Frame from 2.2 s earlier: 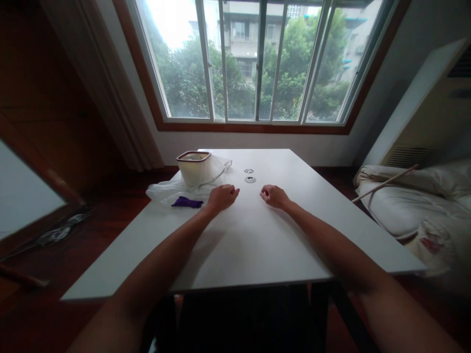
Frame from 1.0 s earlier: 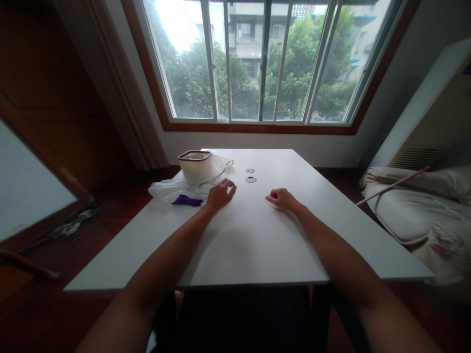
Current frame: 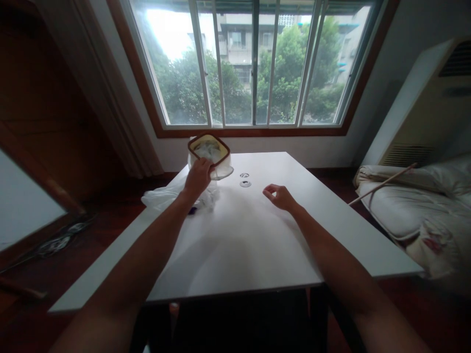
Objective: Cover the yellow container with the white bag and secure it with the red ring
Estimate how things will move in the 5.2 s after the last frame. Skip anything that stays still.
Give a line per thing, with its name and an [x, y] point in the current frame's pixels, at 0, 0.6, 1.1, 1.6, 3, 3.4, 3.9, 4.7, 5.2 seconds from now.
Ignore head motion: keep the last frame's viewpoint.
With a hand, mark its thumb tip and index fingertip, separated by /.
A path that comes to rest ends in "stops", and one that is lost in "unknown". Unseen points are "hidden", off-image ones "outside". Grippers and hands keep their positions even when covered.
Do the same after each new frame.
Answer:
yellow plastic container: [209, 157] [246, 183] [248, 186] [244, 190] stops
red square ring: [208, 150] [247, 179] [250, 181] [249, 184] [247, 180] [247, 179] [276, 163] [291, 189] [292, 191]
white plastic liner bag: [213, 165] [243, 184] [247, 193] [244, 198] [243, 197] [243, 198] [246, 194] stops
left hand: [213, 169]/[214, 167] [244, 198]/[245, 199] [246, 202]/[233, 178] [245, 211]/[227, 178] [242, 205]/[225, 177] [242, 205]/[225, 177] [241, 205]/[223, 177] [240, 204]/[219, 177] [244, 205]/[223, 181]
right hand: [264, 191]/[264, 192] [263, 184]/[262, 182] [266, 186]/[262, 184] [265, 186]/[260, 187] [253, 194]/[253, 194] [256, 192]/[255, 193] [287, 172]/[284, 174] [285, 194]/[288, 196] [265, 206]/[263, 192]

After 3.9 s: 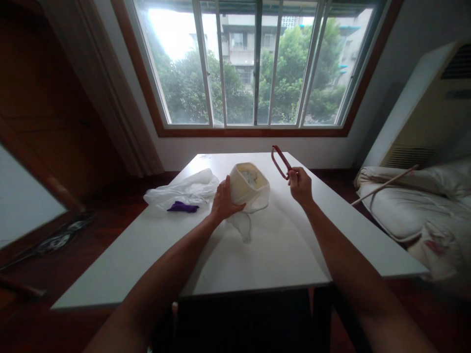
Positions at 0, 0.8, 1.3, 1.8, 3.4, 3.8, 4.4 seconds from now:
red square ring: [281, 163] [294, 189] stops
white plastic liner bag: [249, 193] [248, 194] [250, 195] [249, 195] [240, 187] [246, 178] [259, 172]
left hand: [244, 204]/[227, 176] [243, 204]/[223, 176] [247, 205]/[226, 180] [238, 214]/[232, 190] [209, 192]/[211, 190] [201, 180]/[202, 188] [257, 161]/[262, 154]
right hand: [291, 172]/[288, 174] [288, 194]/[291, 197] [268, 206]/[266, 191] [268, 192]/[268, 194] [266, 196]/[265, 194] [287, 176]/[289, 168] [284, 175]/[282, 168]

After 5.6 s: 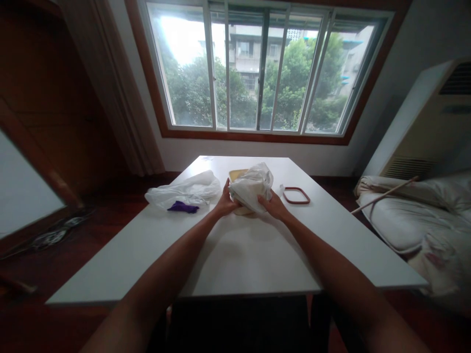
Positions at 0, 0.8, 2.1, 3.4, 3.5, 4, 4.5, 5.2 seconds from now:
yellow plastic container: [241, 192] [234, 187] [240, 189] [238, 186] [243, 189] [243, 188] [227, 188] [228, 180]
white plastic liner bag: [252, 187] [262, 188] [261, 186] [268, 195] [264, 195] [264, 195] [278, 192] [262, 198]
left hand: [244, 205]/[227, 177] [239, 205]/[219, 174] [241, 207]/[228, 175] [240, 205]/[225, 174] [242, 208]/[233, 177] [242, 207]/[231, 176] [234, 198]/[208, 176] [227, 194]/[217, 184]
right hand: [258, 197]/[259, 190] [302, 184]/[306, 178] [281, 202]/[289, 177] [290, 181]/[293, 169] [271, 198]/[281, 170] [260, 205]/[264, 203] [290, 181]/[284, 186] [263, 199]/[263, 190]

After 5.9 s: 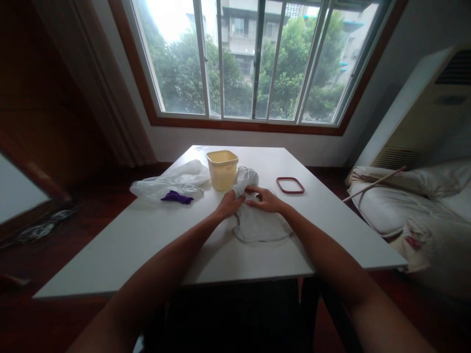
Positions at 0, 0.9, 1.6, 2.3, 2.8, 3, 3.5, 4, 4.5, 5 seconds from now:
left hand: [243, 197]/[247, 192] [240, 192]/[241, 195] [231, 181]/[236, 186] [239, 199]/[244, 194] [238, 201]/[248, 192] [238, 200]/[247, 191] [242, 191]/[245, 188] [237, 202]/[244, 190] [236, 200]/[241, 189] [237, 194]/[239, 181]
right hand: [246, 203]/[243, 190] [271, 182]/[271, 185] [275, 175]/[277, 174] [265, 187]/[266, 190] [266, 184]/[264, 184] [267, 185]/[266, 187] [256, 198]/[256, 187] [256, 196]/[255, 190] [263, 190]/[262, 191] [262, 191]/[262, 187]

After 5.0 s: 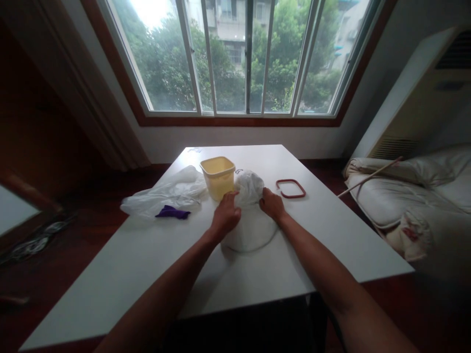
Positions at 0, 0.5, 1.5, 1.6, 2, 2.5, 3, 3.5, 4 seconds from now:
white plastic liner bag: [249, 207] [255, 199] [249, 191] [249, 190] [252, 185] [250, 187] [249, 189] [250, 192] [259, 194]
left hand: [238, 206]/[238, 192] [250, 197]/[248, 180] [235, 218]/[241, 194] [230, 213]/[235, 196] [257, 203]/[248, 183] [246, 199]/[236, 195] [247, 188]/[252, 195] [257, 199]/[255, 192] [248, 200]/[253, 197]
right hand: [263, 199]/[262, 193] [260, 195]/[256, 182] [264, 199]/[267, 189] [264, 201]/[270, 189] [259, 192]/[265, 185] [260, 198]/[263, 194] [266, 197]/[262, 193] [262, 205]/[250, 194] [262, 201]/[255, 186]

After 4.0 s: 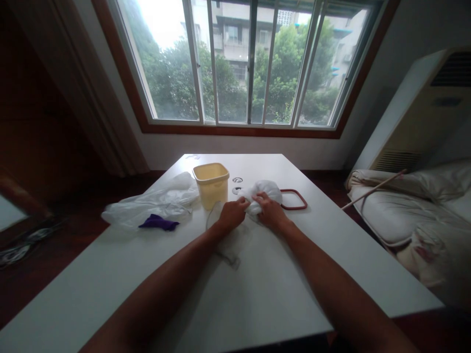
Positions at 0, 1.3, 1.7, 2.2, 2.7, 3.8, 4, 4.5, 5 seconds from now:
left hand: [243, 211]/[249, 208] [252, 216]/[250, 217] [253, 217]/[256, 205] [248, 210]/[250, 198] [249, 217]/[250, 217] [252, 212]/[254, 208] [252, 211]/[253, 209] [256, 210]/[254, 207] [246, 196]/[248, 196]
right hand: [259, 213]/[251, 196] [259, 214]/[249, 200] [269, 204]/[261, 201] [262, 209]/[256, 192] [261, 206]/[259, 209] [254, 208]/[256, 197] [256, 213]/[258, 196] [262, 206]/[260, 197] [250, 207]/[254, 205]

